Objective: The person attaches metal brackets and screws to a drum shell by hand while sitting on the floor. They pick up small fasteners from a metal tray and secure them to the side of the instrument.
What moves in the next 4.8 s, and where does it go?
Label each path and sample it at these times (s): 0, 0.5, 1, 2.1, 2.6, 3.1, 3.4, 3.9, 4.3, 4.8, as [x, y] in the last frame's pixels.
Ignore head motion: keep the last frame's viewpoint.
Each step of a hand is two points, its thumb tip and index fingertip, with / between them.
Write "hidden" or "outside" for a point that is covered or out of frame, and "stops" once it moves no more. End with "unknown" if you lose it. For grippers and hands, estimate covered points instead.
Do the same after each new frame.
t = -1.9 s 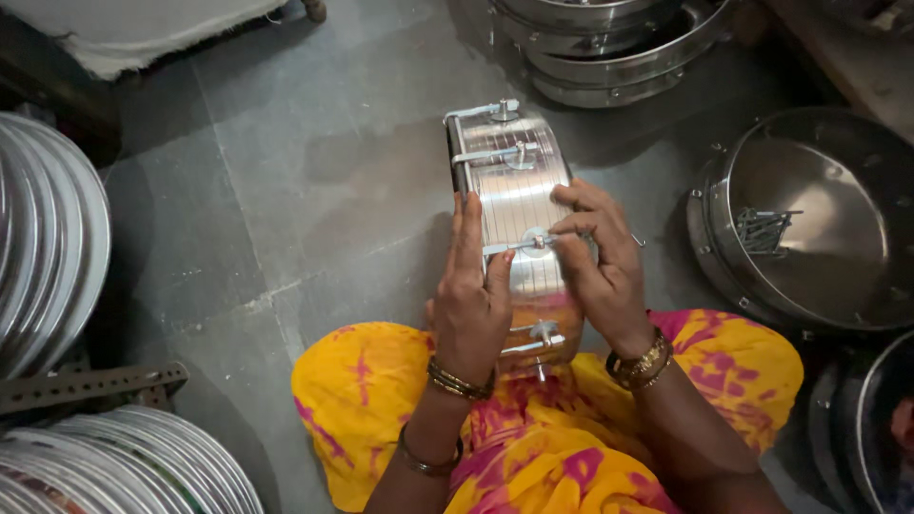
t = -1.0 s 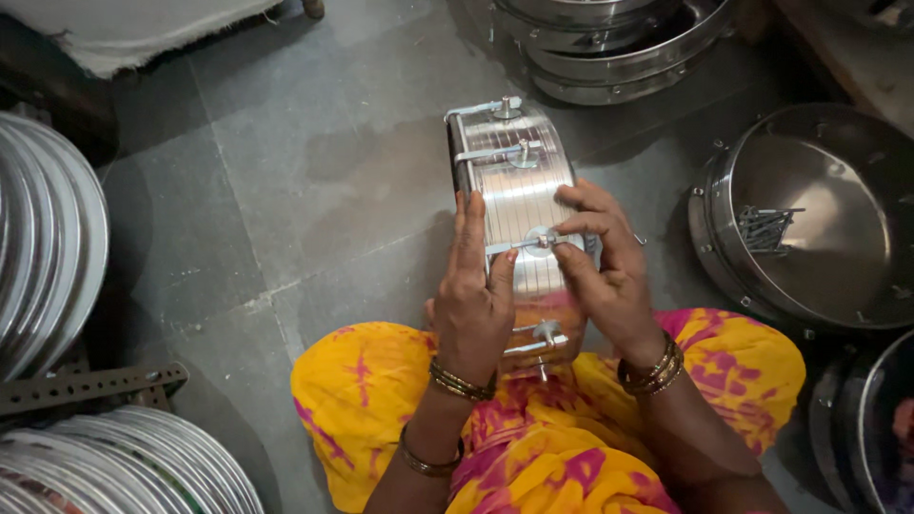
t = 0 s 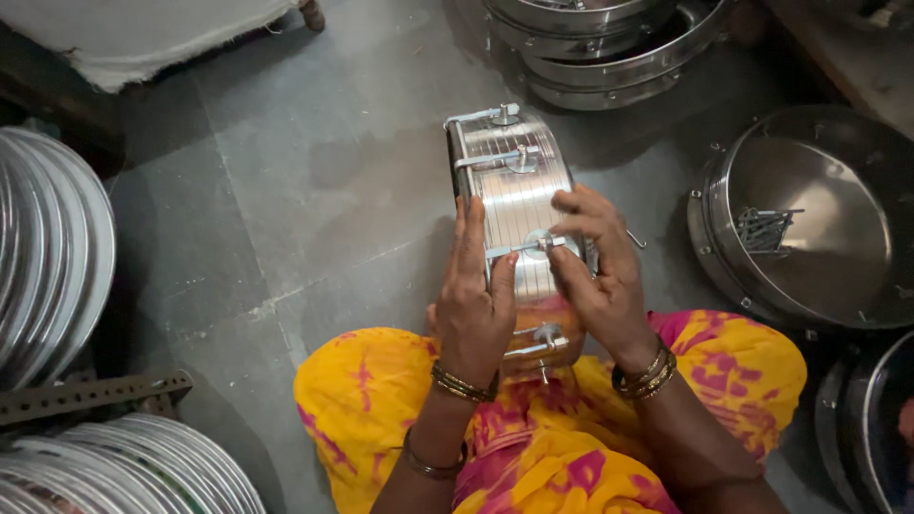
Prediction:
right hand: [555, 248]/[553, 228] [562, 242]/[557, 233] [561, 248]/[559, 230] [591, 256]/[561, 232] [565, 247]/[560, 228] [562, 248]/[560, 228] [557, 241]/[553, 229] stops

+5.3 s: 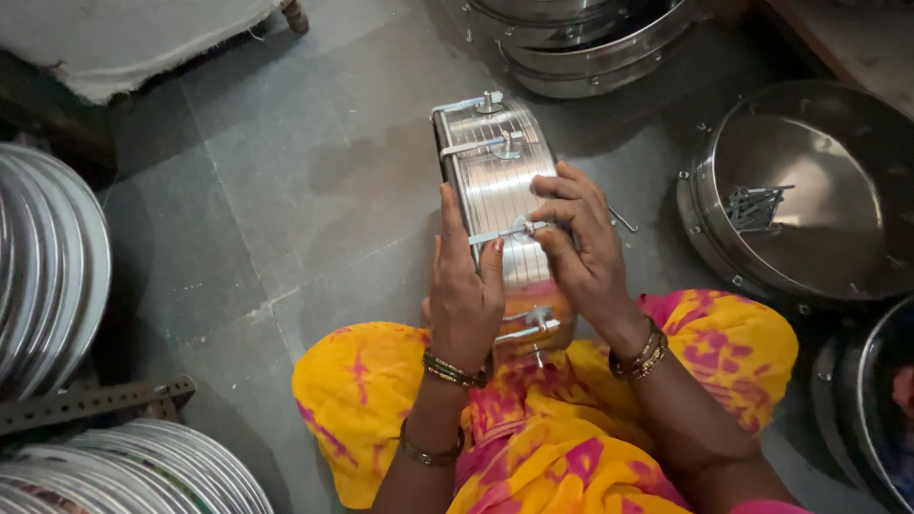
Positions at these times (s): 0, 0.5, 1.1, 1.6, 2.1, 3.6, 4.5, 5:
shiny steel drum shell: [503, 224] [507, 204] [500, 224] [484, 228] [508, 225] stops
metal hook tension rod: [500, 233] [474, 142] stops
small metal nut: [537, 226] [512, 129] stops
metal hook tension rod: [623, 220] [623, 220] [623, 220] [623, 220] [623, 220] hidden [496, 240] [466, 238]
left hand: [495, 244]/[440, 186] [485, 272]/[449, 221] [448, 277]/[431, 271] [448, 280]/[456, 284] [449, 246]/[478, 216] [486, 262]/[437, 210] [479, 262]/[471, 239] [429, 261]/[423, 240]
right hand: [535, 231]/[537, 215] [580, 207]/[568, 166] [586, 200]/[545, 198] [587, 207]/[564, 206] [570, 239]/[575, 193] [607, 185]/[607, 175] [520, 238]/[520, 223] [527, 231]/[528, 200]

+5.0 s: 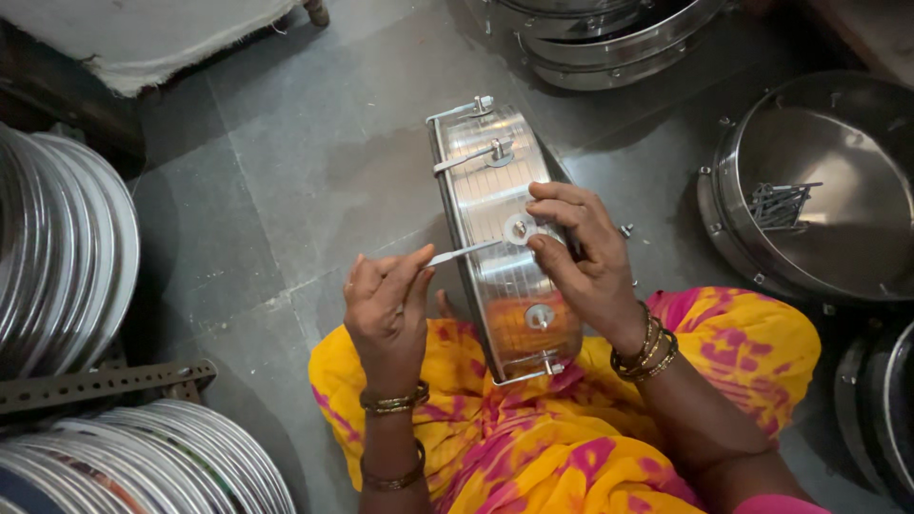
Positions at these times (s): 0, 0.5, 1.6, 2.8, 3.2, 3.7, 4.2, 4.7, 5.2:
metal hook tension rod: [464, 251] [484, 241] [491, 239] [506, 241] stops
small metal nut: hidden hidden hidden [601, 173] [556, 228] [543, 232] stops
left hand: [431, 270]/[424, 249] [455, 258]/[451, 225] [511, 266]/[464, 202] [508, 247]/[481, 201] [504, 249]/[482, 204] [504, 249]/[481, 205] [508, 252]/[486, 206] [509, 249]/[502, 229] [507, 251]/[497, 237]
right hand: [531, 242]/[531, 211] [527, 248]/[527, 217] [620, 169]/[614, 143] [597, 182]/[600, 170] [560, 234]/[560, 215] [543, 244]/[540, 223] [546, 242]/[543, 222] [544, 235]/[543, 220] [539, 245]/[540, 223]

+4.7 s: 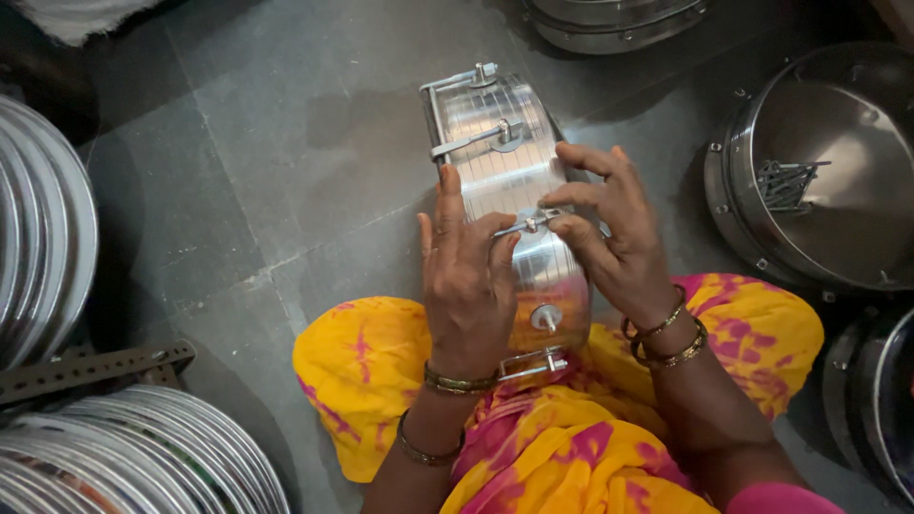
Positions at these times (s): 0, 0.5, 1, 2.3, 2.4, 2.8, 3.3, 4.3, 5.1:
right hand: [553, 222]/[551, 205] [547, 233]/[549, 209] [546, 231]/[550, 207] [541, 238]/[546, 209] [541, 237]/[545, 211] [546, 233]/[544, 208] [545, 236]/[545, 210] [546, 235]/[549, 205] [546, 228]/[548, 207]

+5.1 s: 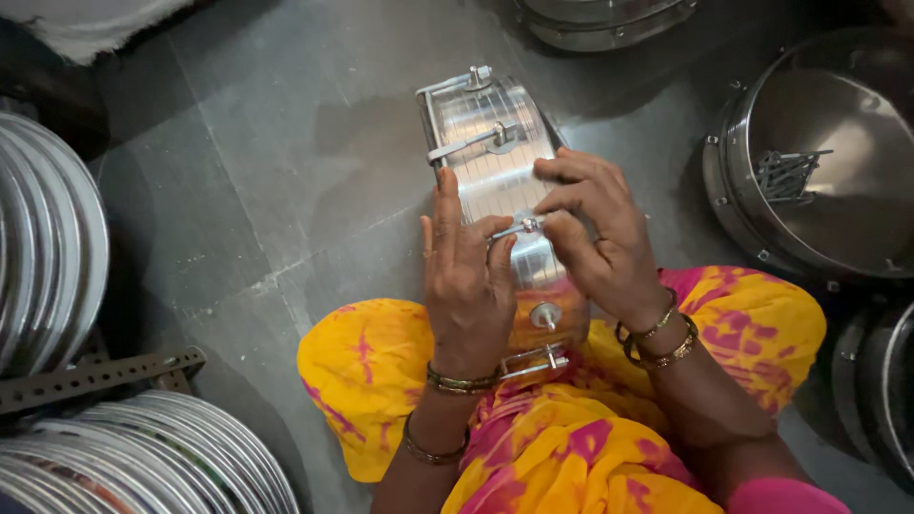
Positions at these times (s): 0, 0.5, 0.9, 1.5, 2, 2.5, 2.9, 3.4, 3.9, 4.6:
shiny steel drum shell: [507, 218] [508, 219] [506, 218] [507, 216] [509, 221] [509, 219] [508, 220] [507, 230] [508, 212] [496, 183]
metal hook tension rod: [506, 231] [507, 230] [506, 231] [507, 229] [511, 234] [510, 229] [507, 231] [499, 232] [470, 169] [470, 169]
small metal nut: [540, 223] [540, 223] [536, 222] [540, 222] [543, 225] [540, 223] [539, 223] [532, 220] [512, 146] [512, 146]
left hand: [507, 240]/[501, 222] [509, 241]/[506, 222] [507, 240]/[506, 209] [509, 241]/[502, 197] [510, 239]/[505, 194] [510, 241]/[505, 193] [508, 238]/[503, 191] [505, 248]/[432, 184] [491, 262]/[438, 211] [457, 182]/[409, 134]
right hand: [542, 227]/[544, 207] [543, 232]/[542, 211] [540, 229]/[539, 210] [547, 233]/[544, 213] [542, 234]/[542, 207] [540, 229]/[541, 213] [539, 226]/[539, 213] [538, 222]/[537, 213] [586, 135]/[576, 123] [599, 238]/[598, 233]

